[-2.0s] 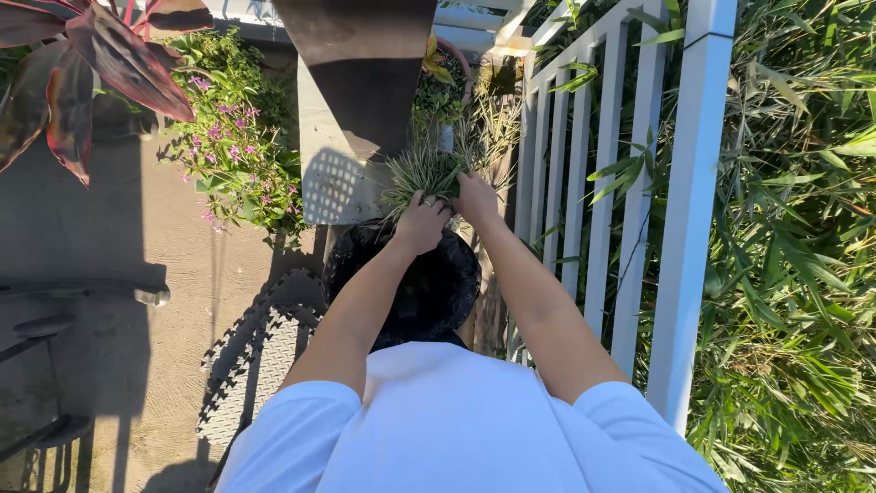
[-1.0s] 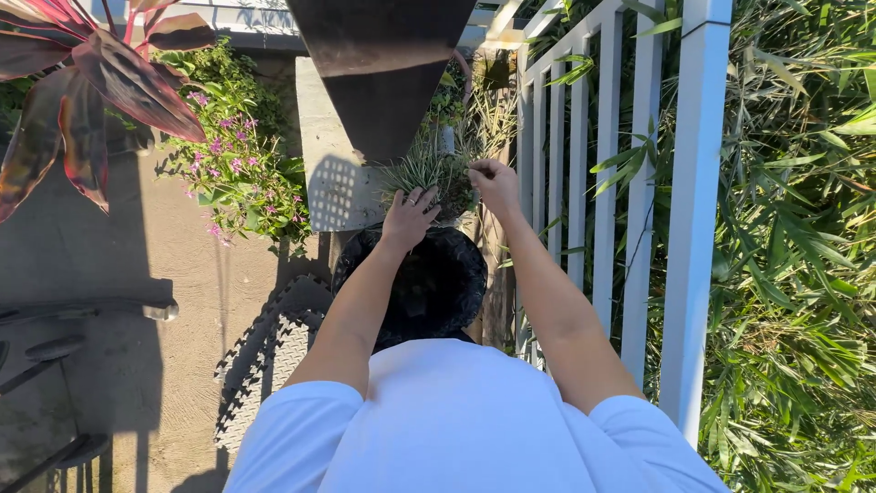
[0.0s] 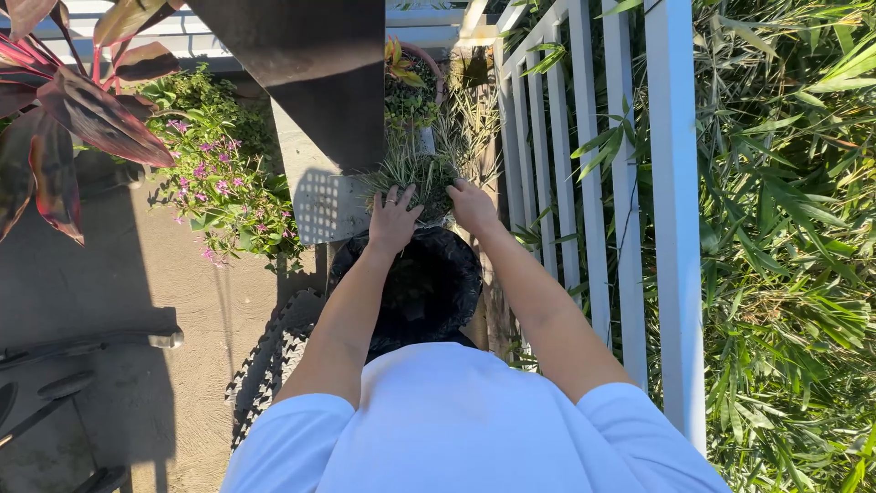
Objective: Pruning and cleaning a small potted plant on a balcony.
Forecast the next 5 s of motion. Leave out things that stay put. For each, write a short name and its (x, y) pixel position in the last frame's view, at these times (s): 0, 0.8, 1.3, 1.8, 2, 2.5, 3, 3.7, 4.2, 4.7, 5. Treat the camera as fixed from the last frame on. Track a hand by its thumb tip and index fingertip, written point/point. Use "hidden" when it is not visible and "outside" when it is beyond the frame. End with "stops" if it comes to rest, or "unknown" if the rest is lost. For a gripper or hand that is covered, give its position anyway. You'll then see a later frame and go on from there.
right hand: (453, 207)/(448, 187) (448, 196)/(443, 195) (451, 188)/(447, 182) (441, 223)/(446, 215) (443, 206)/(445, 194) (449, 199)/(447, 199) (445, 200)/(445, 202) (432, 261)/(433, 259) (450, 204)/(447, 195) (448, 196)/(447, 195) (445, 182)/(445, 179)

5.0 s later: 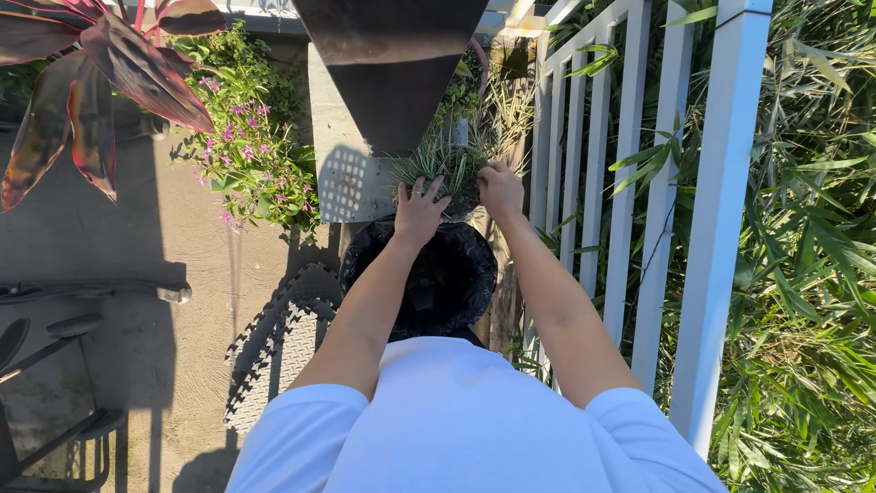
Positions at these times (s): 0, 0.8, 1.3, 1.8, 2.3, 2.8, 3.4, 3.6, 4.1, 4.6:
left hand: (438, 220)/(447, 197) (440, 220)/(449, 194) (436, 209)/(416, 173) (427, 203)/(425, 192) (448, 218)/(424, 176) (468, 205)/(447, 178) (466, 217)/(450, 188) (459, 219)/(449, 185) (448, 238)/(455, 214) (442, 230)/(451, 210)
right hand: (477, 178)/(478, 175) (460, 258)/(455, 250) (474, 220)/(481, 205) (439, 194)/(444, 179) (453, 194)/(453, 185) (487, 184)/(487, 172) (456, 204)/(450, 190) (453, 219)/(446, 205) (464, 183)/(453, 166) (468, 220)/(464, 206)

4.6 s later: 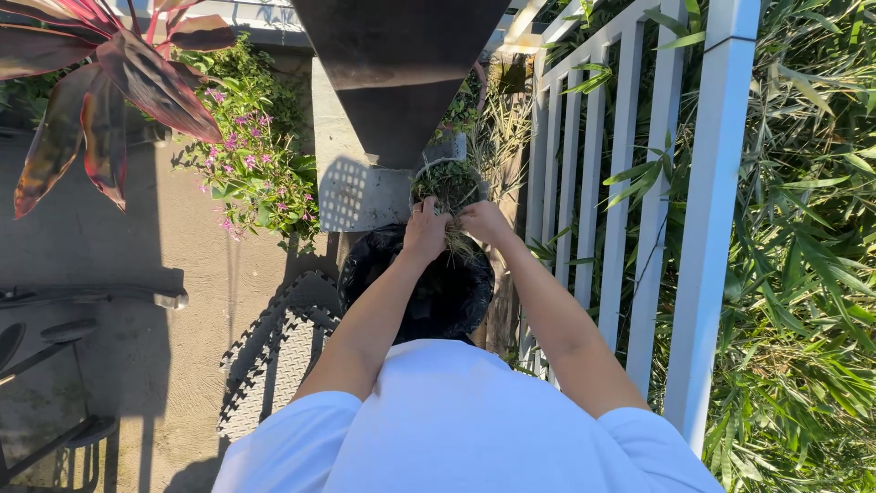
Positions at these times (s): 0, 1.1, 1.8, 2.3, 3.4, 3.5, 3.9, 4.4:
left hand: (440, 237)/(450, 218) (432, 212)/(420, 206) (430, 215)/(428, 212) (427, 217)/(416, 201) (426, 215)/(425, 211) stops
right hand: (466, 227)/(462, 214) (468, 183)/(466, 176) (486, 201)/(485, 191) (463, 180)/(457, 173) (457, 280)/(456, 266) (461, 287)/(459, 268) (477, 196)/(466, 181) (466, 187)/(464, 183)

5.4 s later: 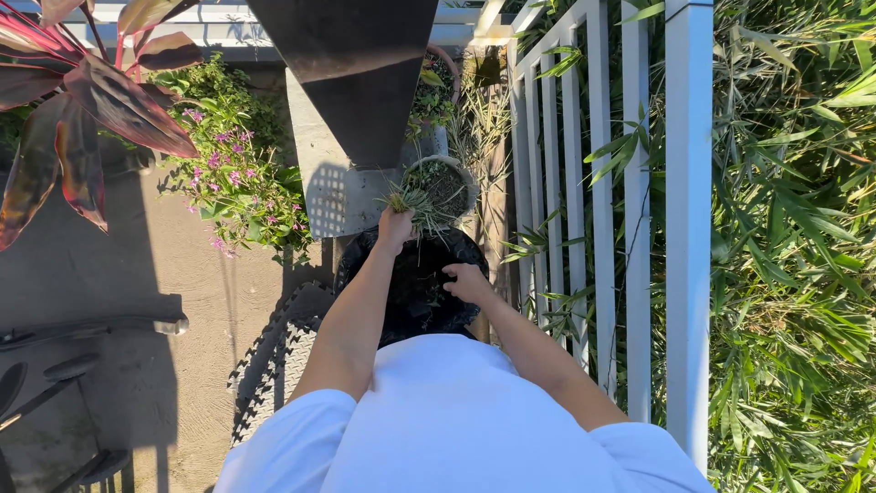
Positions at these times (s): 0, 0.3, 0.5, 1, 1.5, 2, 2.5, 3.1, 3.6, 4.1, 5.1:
left hand: (411, 210)/(406, 202) (410, 209)/(405, 201) (412, 210)/(405, 203) (409, 210)/(405, 203) (400, 201)/(398, 195) (401, 203)/(400, 197) (404, 204)/(402, 201) (396, 206)/(395, 195) (396, 210)/(378, 195) (445, 254)/(457, 228) (425, 231)/(417, 192)
right hand: (446, 287)/(444, 270) (462, 195)/(464, 177) (451, 185)/(451, 165) (447, 183)/(448, 177) (451, 188)/(454, 186) (458, 181)/(462, 180) (464, 178)/(467, 182) (447, 228)/(450, 225) (460, 193)/(460, 185) (450, 178)/(450, 182) (461, 192)/(461, 188)

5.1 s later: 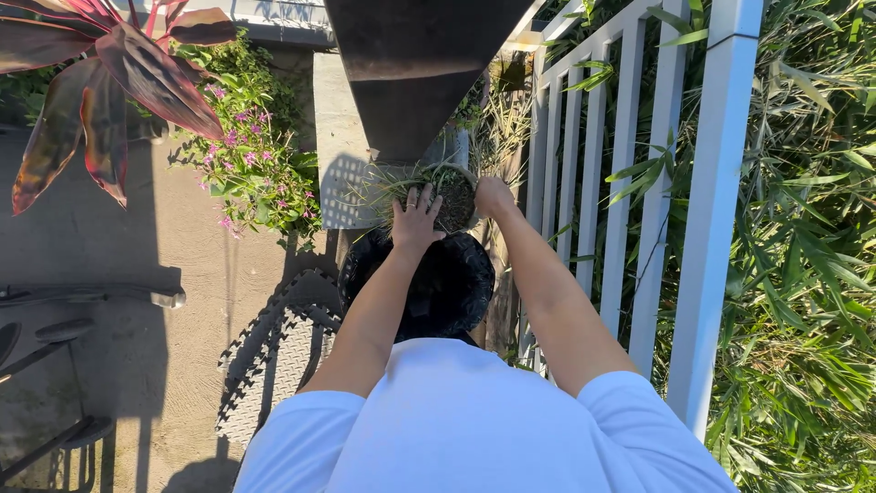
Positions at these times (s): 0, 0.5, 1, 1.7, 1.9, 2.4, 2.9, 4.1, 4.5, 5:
left hand: (443, 235)/(440, 195) (439, 234)/(435, 195) (450, 229)/(447, 192) (448, 230)/(447, 193) (443, 225)/(446, 192) (444, 219)/(440, 184) (488, 190)/(492, 180) (442, 207)/(403, 199) (423, 212)/(413, 181) (429, 207)/(386, 176)
right hand: (482, 200)/(483, 195) (479, 179)/(482, 176) (482, 193)/(483, 193) (478, 182)/(479, 189) (468, 240)/(469, 240) (480, 205)/(488, 195) (434, 216)/(439, 197) (458, 207)/(453, 200) (481, 180)/(471, 164) (489, 181)/(464, 163)

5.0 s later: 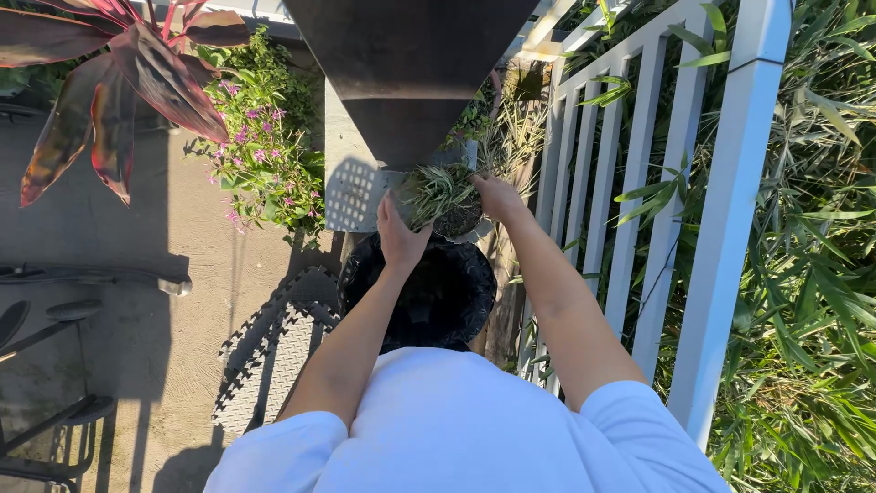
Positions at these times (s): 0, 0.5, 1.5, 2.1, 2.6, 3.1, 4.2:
left hand: (429, 222)/(387, 188) (449, 234)/(432, 205) (432, 253)/(426, 237) (429, 253)/(425, 237) (433, 258)/(433, 241) (417, 248)/(414, 231) (418, 249)/(417, 231)
right hand: (493, 198)/(469, 177) (486, 198)/(478, 179) (482, 216)/(484, 210) (466, 276)/(468, 259) (472, 197)/(476, 192) (489, 208)/(492, 201) (450, 217)/(451, 215)

